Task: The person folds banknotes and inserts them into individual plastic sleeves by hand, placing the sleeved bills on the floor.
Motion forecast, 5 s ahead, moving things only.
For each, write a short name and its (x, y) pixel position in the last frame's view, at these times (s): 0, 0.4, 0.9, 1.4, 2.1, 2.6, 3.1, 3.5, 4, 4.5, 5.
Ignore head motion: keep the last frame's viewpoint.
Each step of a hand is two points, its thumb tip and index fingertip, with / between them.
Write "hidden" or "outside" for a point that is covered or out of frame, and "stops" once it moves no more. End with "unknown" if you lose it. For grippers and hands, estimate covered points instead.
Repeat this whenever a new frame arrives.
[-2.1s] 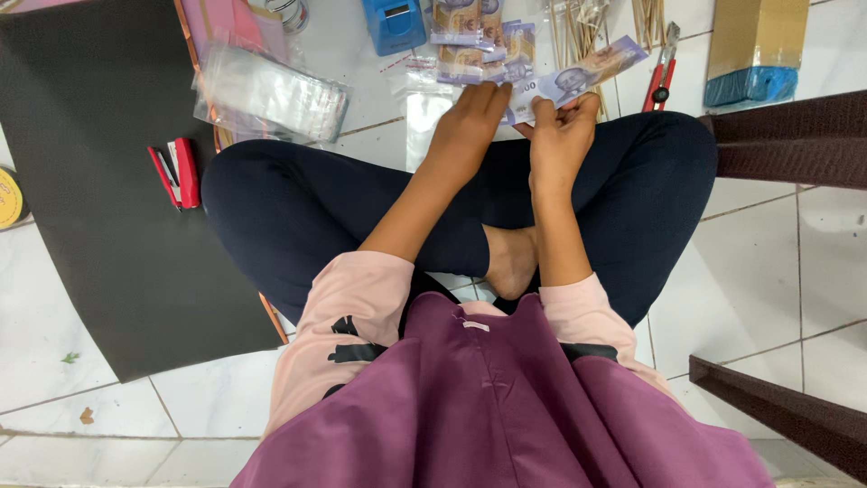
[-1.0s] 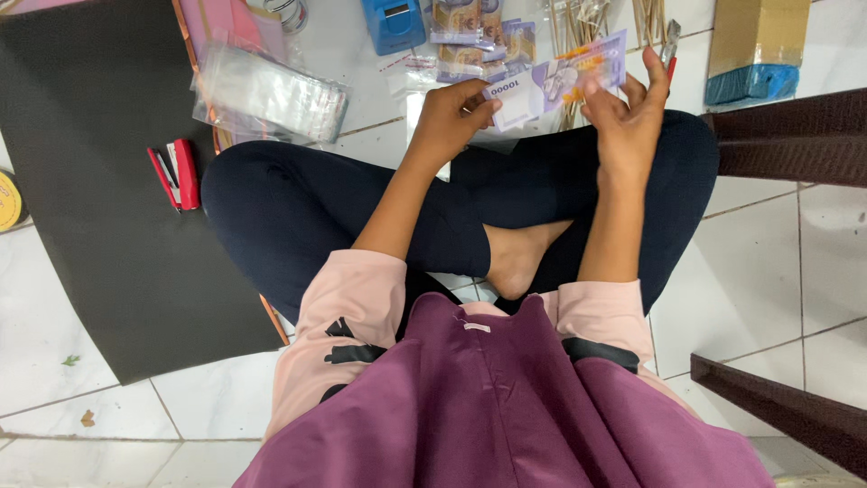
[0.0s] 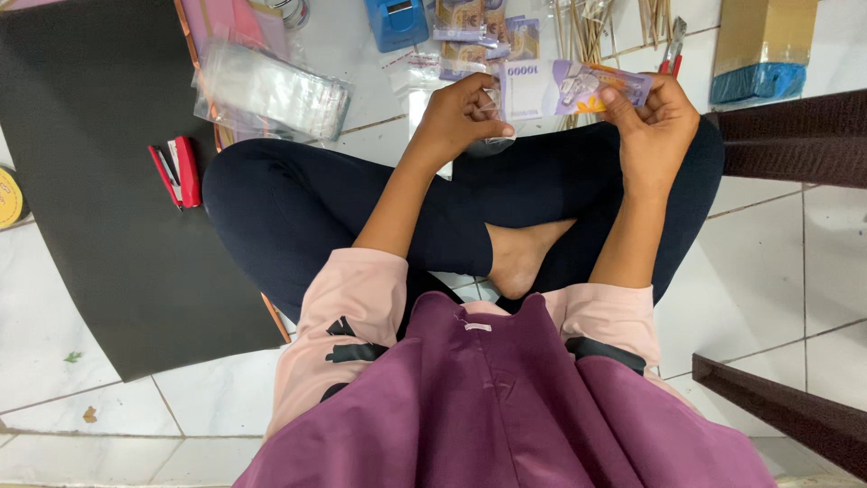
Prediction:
purple 10000 banknote: (576, 89) (572, 112) (521, 134) (496, 144) (489, 149) (492, 150) (534, 90) (523, 93) (521, 99) (517, 108) (521, 110)
clear plastic sleeve: (489, 125) (488, 146) (492, 151) (491, 147) (489, 149) (492, 150) (534, 93) (526, 94) (525, 100) (521, 110) (525, 111)
left hand: (513, 133)/(500, 90) (512, 147)/(514, 109) (516, 142)/(513, 117) (517, 140)/(513, 120) (521, 139)/(516, 122) (521, 144)/(520, 122) (482, 90)/(472, 55) (480, 88)/(471, 64) (487, 92)/(477, 67) (489, 96)/(481, 73) (489, 97)/(483, 76)
right hand: (604, 90)/(623, 91) (604, 106)/(623, 101) (537, 129)/(551, 116) (539, 121)/(544, 115) (523, 130)/(521, 121) (525, 133)/(526, 129) (605, 94)/(611, 87) (585, 98)/(595, 84) (591, 100)/(594, 94) (588, 111)/(588, 103) (574, 122)/(578, 116)

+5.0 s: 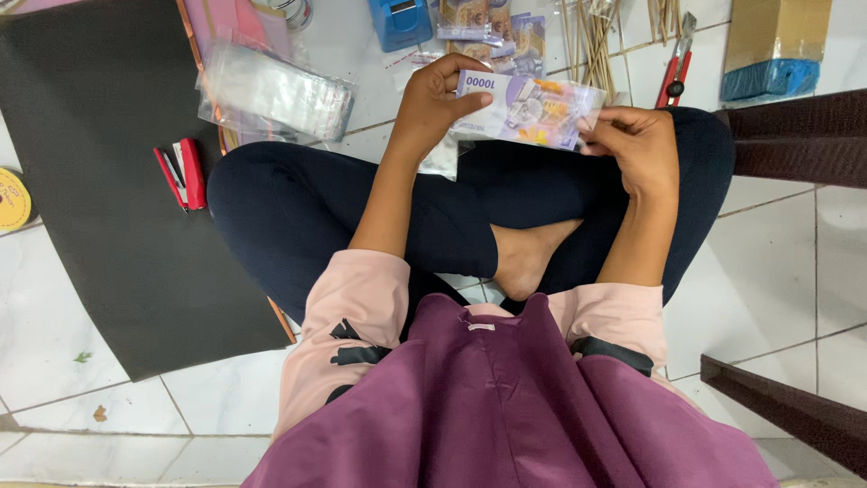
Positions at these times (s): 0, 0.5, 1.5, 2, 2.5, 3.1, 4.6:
purple 10000 banknote: (526, 110) (527, 104) (524, 101) (522, 105) (494, 144) (493, 144) (492, 151)
clear plastic sleeve: (530, 111) (531, 106) (528, 103) (528, 105) (498, 140) (497, 140) (494, 147)
left hand: (493, 98)/(487, 76) (491, 97)/(482, 71) (492, 93)/(483, 75) (464, 72)/(485, 73) (502, 107)/(510, 94) (505, 108)/(514, 97) (516, 118)/(522, 106)
right hand: (580, 122)/(584, 116) (585, 114)/(586, 107) (581, 111)/(584, 104) (575, 101)/(615, 61) (554, 110)/(564, 89) (538, 123)/(553, 100) (535, 121)/(541, 122)

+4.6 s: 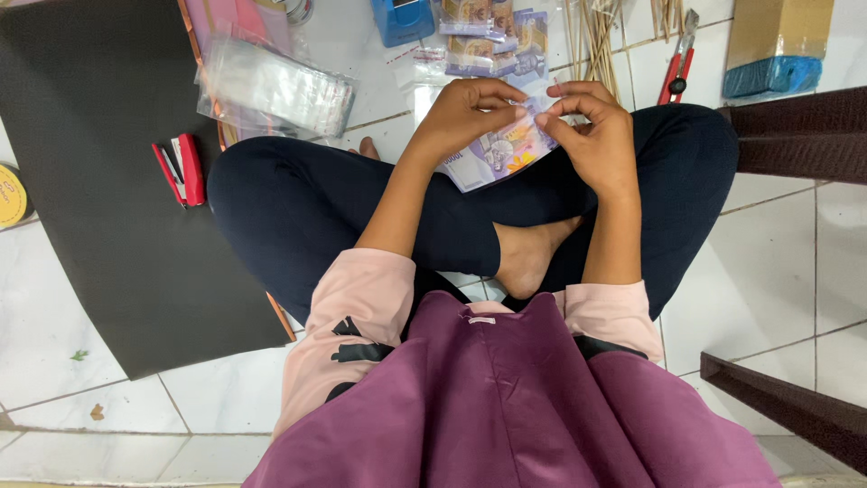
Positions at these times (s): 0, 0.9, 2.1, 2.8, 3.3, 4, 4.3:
purple 10000 banknote: (496, 146) (505, 146) (502, 137) (455, 79) (425, 64) (384, 54) (382, 49)
clear plastic sleeve: (499, 142) (506, 142) (503, 134) (455, 76) (425, 63) (384, 53) (382, 48)
left hand: (520, 113)/(527, 101) (503, 91)/(516, 83) (504, 90)/(510, 78) (464, 36)/outside (412, 17)/outside (350, 12)/outside (352, 14)/outside
right hand: (540, 116)/(546, 117) (550, 110)/(555, 98) (549, 108)/(560, 94) (492, 31)/(502, 5) (445, 11)/outside outside (410, 7)/(409, 7)

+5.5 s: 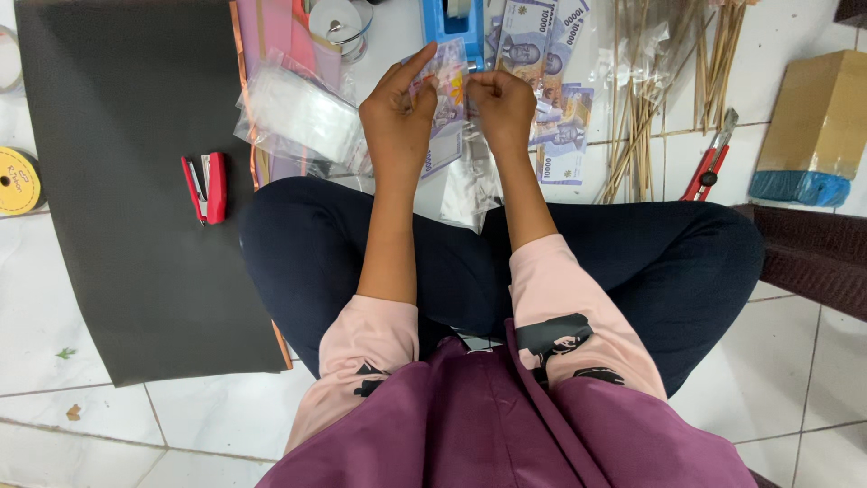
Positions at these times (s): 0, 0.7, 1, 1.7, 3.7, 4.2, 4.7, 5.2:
purple 10000 banknote: (444, 108) (461, 105) (469, 108) (473, 115) (485, 180) (515, 162) (542, 145) (545, 61)
clear plastic sleeve: (444, 107) (461, 103) (469, 108) (473, 115) (485, 180) (515, 162) (542, 145) (545, 61)
left hand: (427, 85)/(431, 46) (447, 83)/(447, 45) (464, 85)/(465, 49) (473, 89)/(474, 52) (465, 153)/(477, 147) (494, 175)/(465, 198) (503, 143)/(544, 130) (505, 118)/(546, 107)
right hand: (472, 84)/(467, 78) (489, 102)/(486, 96) (476, 85)/(472, 86) (482, 90)/(481, 93) unknown

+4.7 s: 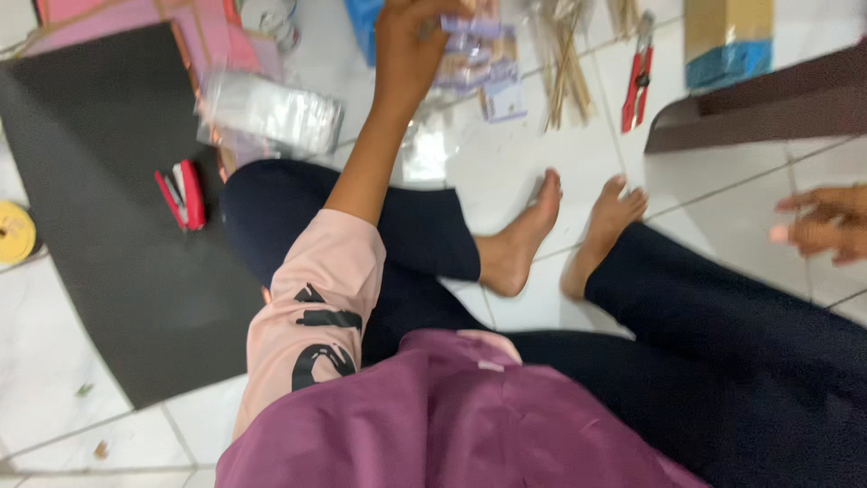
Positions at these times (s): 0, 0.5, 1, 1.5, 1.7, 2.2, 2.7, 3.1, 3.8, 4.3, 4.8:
purple 10000 banknote: (463, 24) outside outside outside stops
clear plastic sleeve: (463, 24) outside outside outside stops
purple 10000 banknote: hidden (531, 53) (530, 59) (571, 60) (566, 64) (563, 76) (544, 81) (524, 18) (532, 19) outside outside
clear plastic sleeve: hidden hidden (448, 116) (448, 116) (452, 110) (451, 58) (462, 38) (490, 33) (497, 19) (513, 11) outside
small stack of purple banknotes: (501, 75) (501, 75) (523, 57) (538, 51) (533, 53) (528, 56) (510, 53) outside stops
left hand: (434, 43)/(465, 14) (452, 48)/(486, 25) (475, 50)/(488, 27) (439, 109)/(430, 68) (420, 80)/(413, 63) (437, 91)/(436, 40) (466, 79)/(441, 60) (501, 90)/(478, 39) (496, 47)/(481, 30) (505, 51)/(492, 32) (505, 45)/(491, 19)
right hand: (796, 193)/(809, 162) (525, 78)/(554, 70) (500, 98)/(550, 81) (553, 84)/(582, 80) (551, 90)/(563, 88) (548, 100)/(572, 92) (554, 94)/(578, 66) (531, 54)/(528, 38) (532, 47)/(540, 43) (596, 21)/(608, 25) (595, 20)/outside

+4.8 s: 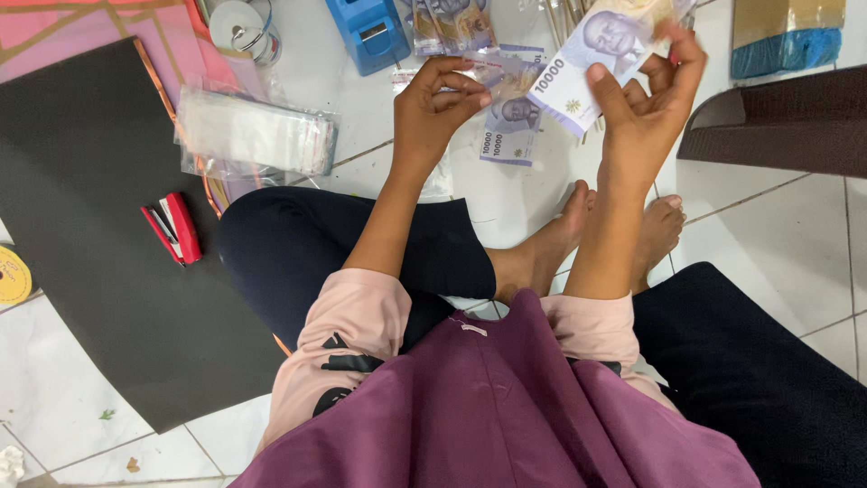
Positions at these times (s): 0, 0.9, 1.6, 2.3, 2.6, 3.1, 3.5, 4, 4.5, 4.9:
purple 10000 banknote: (604, 52) (583, 103) (539, 86) (538, 122) (562, 127) (505, 145) (496, 152) (502, 142) (525, 91) (512, 91)
clear plastic sleeve: (499, 81) (493, 80) (491, 86) (512, 133) (501, 146) (491, 149) (493, 152) (501, 142) (529, 92) (518, 92)
left hand: (489, 98)/(472, 69) (491, 96)/(486, 84) (488, 98)/(492, 80) (504, 131)/(524, 111) (505, 136)/(515, 121) (501, 129)/(512, 105) (510, 134)/(518, 106) (511, 145)/(510, 82) (451, 82)/(452, 66) (453, 81)/(456, 68)
right hand: (590, 70)/(665, 35) (605, 93)/(617, 79) (584, 71)/(560, 84) (547, 123)/(547, 96) (619, 114)/(635, 96) (544, 133)/(548, 125) (529, 136)/(535, 128) (550, 130)/(548, 113) (579, 102)/(598, 89) (572, 102)/(585, 95)

